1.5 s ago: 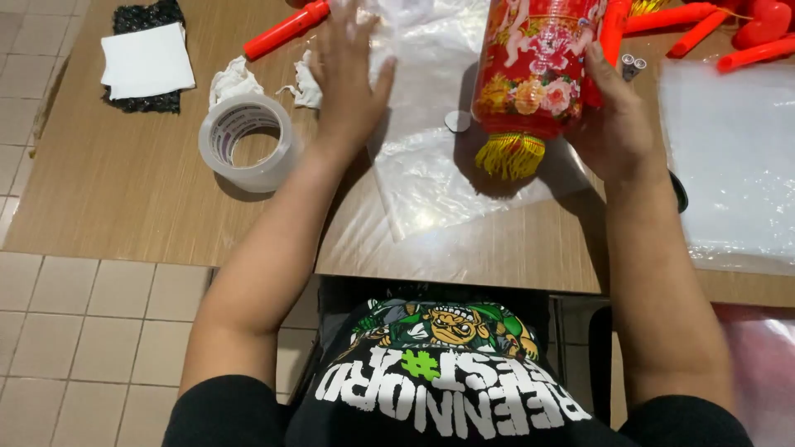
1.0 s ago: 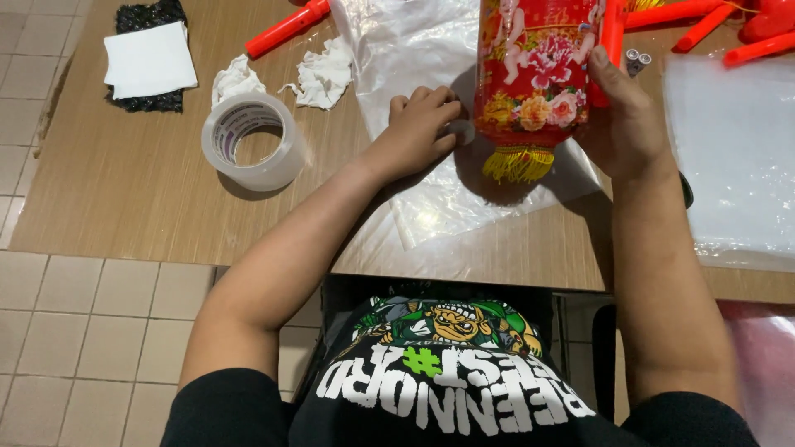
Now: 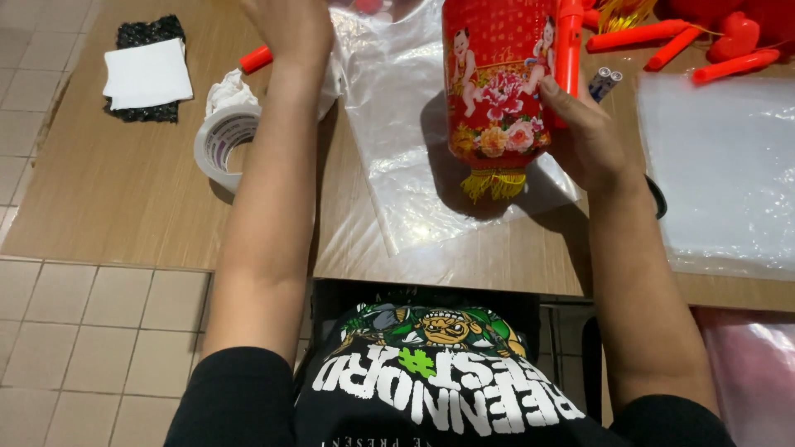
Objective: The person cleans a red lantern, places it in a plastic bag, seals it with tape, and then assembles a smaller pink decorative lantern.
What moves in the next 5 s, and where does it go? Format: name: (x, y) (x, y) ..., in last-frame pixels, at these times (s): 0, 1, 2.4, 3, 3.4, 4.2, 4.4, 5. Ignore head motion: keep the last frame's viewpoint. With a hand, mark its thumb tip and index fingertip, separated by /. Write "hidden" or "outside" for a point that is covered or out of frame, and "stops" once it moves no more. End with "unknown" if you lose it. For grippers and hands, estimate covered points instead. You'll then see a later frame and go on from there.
red floral lantern with handle and gold tassel: (499, 75) (542, 188) (504, 201) (456, 146) (414, 84) (404, 76) (405, 75) (397, 88)
clear plastic bag: (422, 124) (419, 112) (429, 112) (426, 125) (447, 115) (436, 124) (437, 125) (423, 135)
left hand: (325, 29)/(325, 14) (437, 160)/(465, 151) (512, 181)/(544, 123) (518, 166)/(550, 143) (571, 223)/(604, 191) (519, 230)/(555, 207) (513, 231)/(545, 208) (397, 190)/(434, 164)
right hand: (541, 86)/(538, 44) (622, 229)/(582, 123) (526, 195)/(520, 122) (504, 148)/(502, 111) (480, 171)/(480, 134) (446, 221)/(445, 194) (445, 237)/(445, 213) (584, 255)/(539, 243)

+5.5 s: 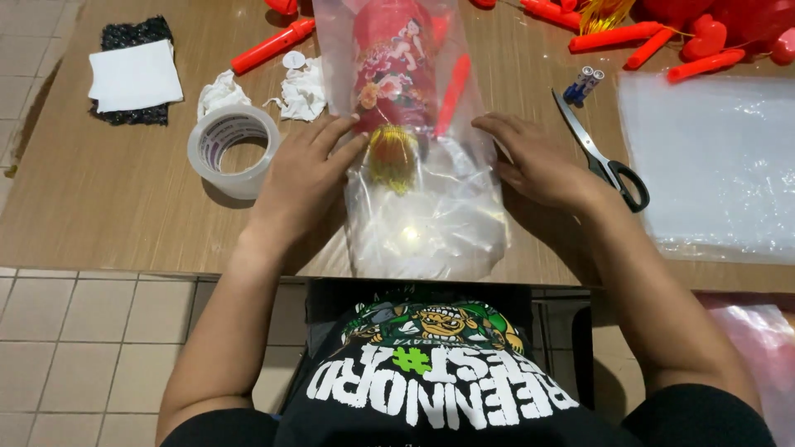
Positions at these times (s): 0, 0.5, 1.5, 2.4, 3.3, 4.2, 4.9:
red floral lantern with handle and gold tassel: (394, 75) (414, 69) (438, 85) stops
clear plastic bag: (410, 124) (429, 107) (449, 108) (452, 101) (442, 100) (447, 102) (453, 103)
left hand: (344, 166)/(363, 140) (336, 131)/(344, 136) (353, 167)/(369, 151) (353, 88)/(360, 108) (380, 119)/(385, 131) (341, 122)/(315, 86) (389, 81)/(391, 93)
right hand: (496, 169)/(476, 123) (541, 141)/(524, 139) (515, 211)/(523, 180) (561, 116)/(539, 144) (500, 120)/(498, 138) (538, 134)/(619, 94) (547, 85)/(563, 68)

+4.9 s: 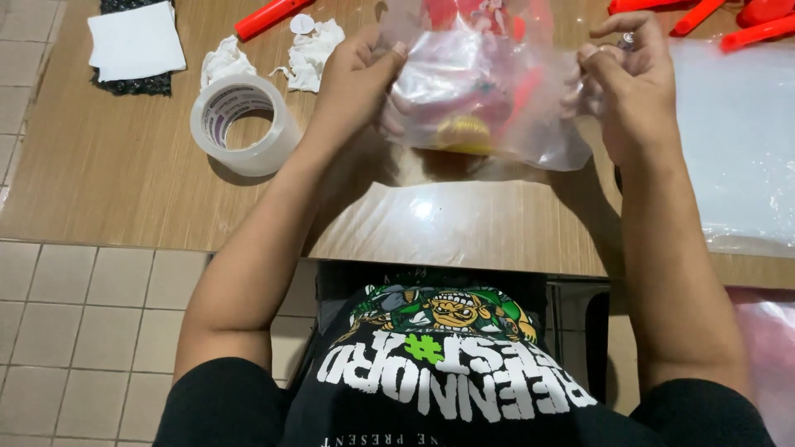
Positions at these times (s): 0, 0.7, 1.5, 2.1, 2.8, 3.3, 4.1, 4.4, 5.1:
clear plastic bag: (475, 75) (461, 67) (457, 68) (457, 67) (457, 69) (445, 79) stops
roll of clear tape: (244, 124) (244, 124) (244, 124) (244, 124) (244, 124) (244, 124) (263, 131) (298, 181) (366, 217)
left hand: (403, 48)/(405, 63) (398, 79)/(402, 98) (402, 80)/(409, 97) (405, 80)/(392, 78) (400, 78)/(370, 27) (281, 35)/outside (282, 172)/(267, 158) (304, 243)/(311, 231) (373, 205)/(365, 204)
right hand: (582, 54)/(603, 33) (511, 79)/(507, 74) (504, 68)/(505, 70) (512, 61)/(495, 70) (516, 87)/(525, 46) (688, 58)/(717, 25) (379, 242)/(363, 225) (342, 236)/(318, 185) (390, 261)/(380, 237)

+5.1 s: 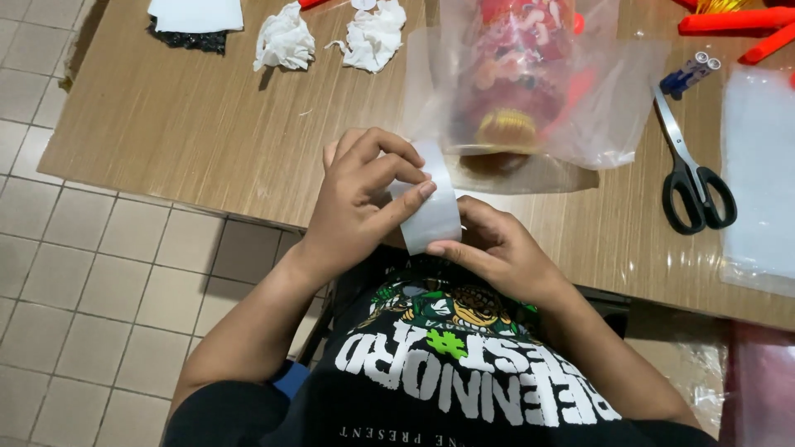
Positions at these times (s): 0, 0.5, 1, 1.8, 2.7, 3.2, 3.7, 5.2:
roll of clear tape: (422, 199) (421, 203) (383, 197) (373, 158) (363, 148) (363, 147) (363, 146) (352, 149)
black-handled scissors: (686, 164) (686, 164) (686, 164) (686, 164) (678, 165) (687, 197) hidden (475, 97)
short strip of clear tape: hidden hidden hidden (363, 88) (364, 78) (361, 74) (359, 69) (348, 79)
left hand: (432, 187)/(423, 186) (432, 186)/(421, 186) (394, 218)/(400, 205) (335, 73)/(349, 82) (331, 66)/(362, 72) (327, 72)/(366, 62) (307, 40)/(361, 17) (289, 55)/outside
right hand: (434, 248)/(427, 222) (436, 230)/(424, 220) (397, 208)/(379, 189) (385, 187)/(383, 150) (676, 200)/(706, 187) (709, 219)/(731, 198) unknown

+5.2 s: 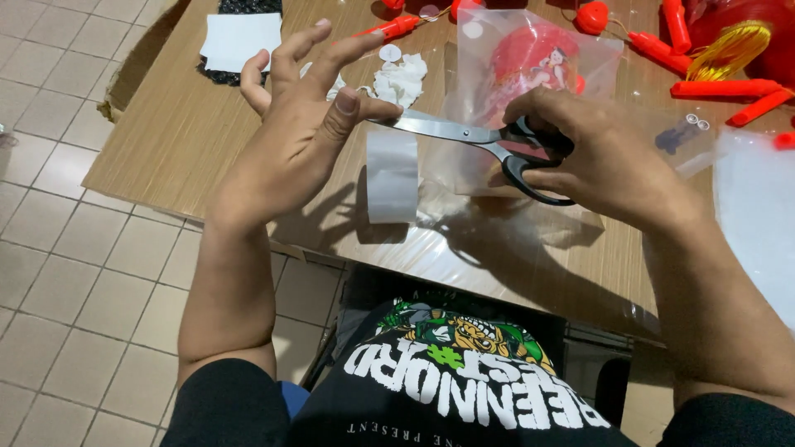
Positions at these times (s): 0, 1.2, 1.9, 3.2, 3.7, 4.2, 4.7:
red floral lantern with handle and gold tassel: (532, 94) (532, 94) (532, 94) (525, 127) (528, 127) (540, 125) (540, 125)
clear plastic bag: (534, 104) (534, 104) (534, 104) (531, 133) (539, 133) stops
roll of clear tape: (391, 175) (321, 176) (328, 174) stops
black-handled scissors: (491, 139) (763, 183) (673, 227) (763, 237) stops
short strip of clear tape: (391, 118) (322, 76) (414, 85) (388, 74) (552, 109) (550, 93) (550, 90)
left hand: (353, 98)/(387, 37) (354, 190)/(321, 67) (438, 204)/(407, 85) (437, 128)/(396, 77) (546, 196)/(551, 118) (548, 175)/(544, 93) (544, 169)/(543, 89)
right hand: (517, 174)/(514, 126) (736, 210)/(771, 184) (660, 256)/(672, 236) (613, 174)/(616, 204) (630, 181)/(630, 194) (578, 120)/(595, 83) (568, 106)/(559, 94)

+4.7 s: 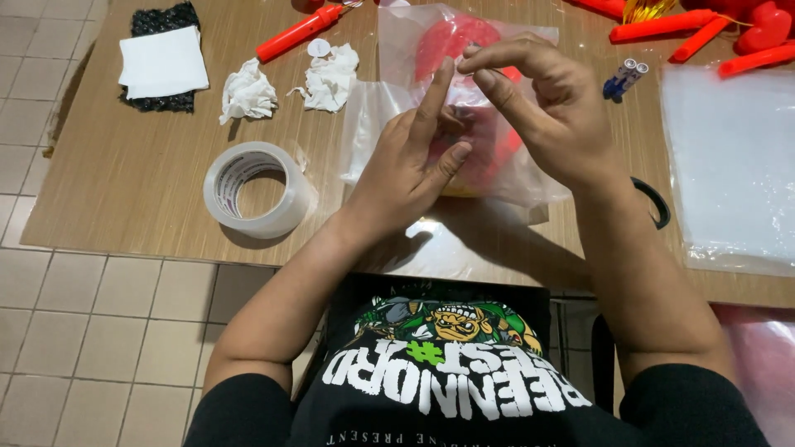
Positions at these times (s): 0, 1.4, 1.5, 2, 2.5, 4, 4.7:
short strip of clear tape: (457, 65) (458, 79) (456, 81) (457, 68) (453, 63) (461, 67) hidden
left hand: (471, 147)/(450, 65) (484, 174)/(448, 88) (482, 174)/(448, 89) (487, 169)/(453, 82) (485, 161)/(445, 74) (485, 162)/(454, 74) (371, 165)/(326, 96)
right hand: (478, 78)/(467, 67) (457, 98)/(466, 70) (456, 95)/(464, 69) (461, 69)/(465, 69) (454, 52)/(473, 21) (453, 72)/outside (478, 68)/(502, 22)

